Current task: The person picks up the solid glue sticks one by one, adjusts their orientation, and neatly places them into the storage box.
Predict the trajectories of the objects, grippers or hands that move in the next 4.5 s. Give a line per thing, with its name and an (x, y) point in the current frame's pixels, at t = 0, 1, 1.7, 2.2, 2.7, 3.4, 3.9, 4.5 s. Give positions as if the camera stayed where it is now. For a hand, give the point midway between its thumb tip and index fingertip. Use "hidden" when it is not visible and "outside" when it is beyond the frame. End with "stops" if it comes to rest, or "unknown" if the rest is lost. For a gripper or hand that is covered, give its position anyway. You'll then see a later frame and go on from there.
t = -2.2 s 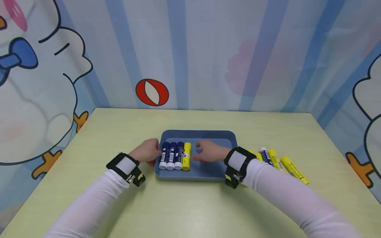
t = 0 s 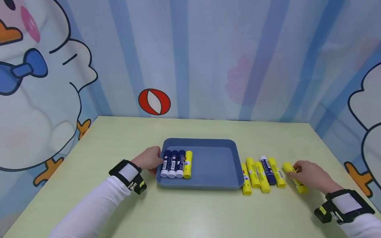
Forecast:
yellow glue stick: (295, 178) (224, 154) (205, 163) (202, 163) (197, 164) stops
right hand: (283, 168) (218, 148) (200, 155) (199, 155) (195, 156) (196, 151) (227, 146) (264, 152)

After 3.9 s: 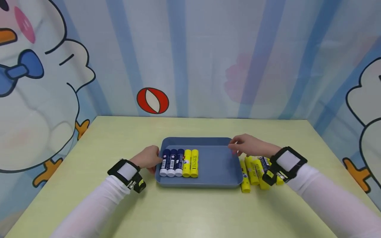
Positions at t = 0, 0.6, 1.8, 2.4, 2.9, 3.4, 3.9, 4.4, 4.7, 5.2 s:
yellow glue stick: (277, 173) (277, 173) (275, 169) (275, 169) (275, 165) (252, 147) (228, 154) (229, 163) stops
right hand: (225, 144) (262, 149) (265, 162) (265, 162) (265, 156) (243, 137) (221, 145) (220, 152) (222, 153) (221, 146)

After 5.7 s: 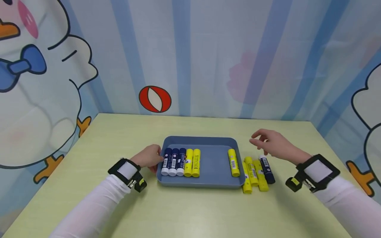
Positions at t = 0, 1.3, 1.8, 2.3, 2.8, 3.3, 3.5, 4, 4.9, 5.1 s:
navy glue stick with white end: (267, 169) (277, 169) (279, 166) (254, 155) (226, 154) (219, 158) (217, 163) (213, 169) (227, 157) (226, 162)
left hand: (164, 156) (165, 156) (164, 155) (169, 139) (209, 146) (206, 153) (206, 156) (204, 160) (164, 151) (166, 152)
right hand: (245, 139) (268, 161) (270, 156) (250, 146) (228, 148) (220, 154) (215, 161) (212, 169) (225, 157) (223, 160)

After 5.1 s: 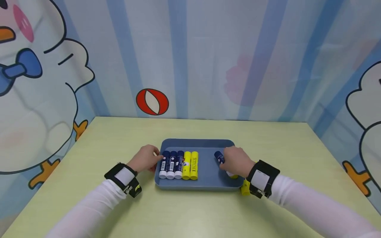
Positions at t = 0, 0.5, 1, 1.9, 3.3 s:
yellow glue stick: (258, 178) (258, 178) (258, 178) (258, 178) (264, 165)
right hand: (221, 162) (217, 155) (216, 156) (250, 154) (254, 155)

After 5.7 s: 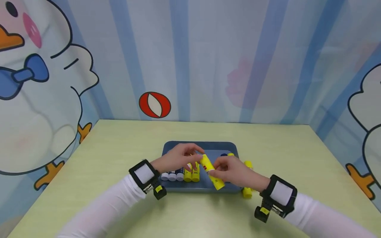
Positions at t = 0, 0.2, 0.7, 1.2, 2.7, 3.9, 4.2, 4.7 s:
yellow glue stick: (211, 172) (215, 164) (220, 162) (219, 167) stops
yellow glue stick: (251, 175) (251, 175) (251, 175) (251, 175) (251, 175) (256, 174) (259, 174) (261, 170)
left hand: (201, 153) (186, 151) (164, 159) (166, 162) stops
right hand: (209, 169) (213, 162) (219, 160) (215, 163) (240, 150) (251, 169) (254, 170) (255, 167)

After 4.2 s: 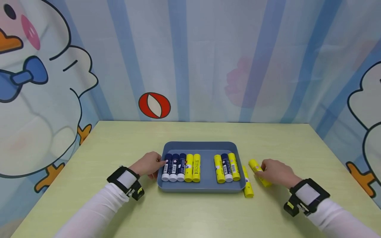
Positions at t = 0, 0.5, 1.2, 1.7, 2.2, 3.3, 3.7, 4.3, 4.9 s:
yellow glue stick: (260, 173) (262, 169) (227, 155) (212, 163) (211, 167) stops
right hand: (254, 170) (255, 166) (223, 154) (208, 160) (206, 163) (209, 151) (227, 147) (247, 159) (244, 169)

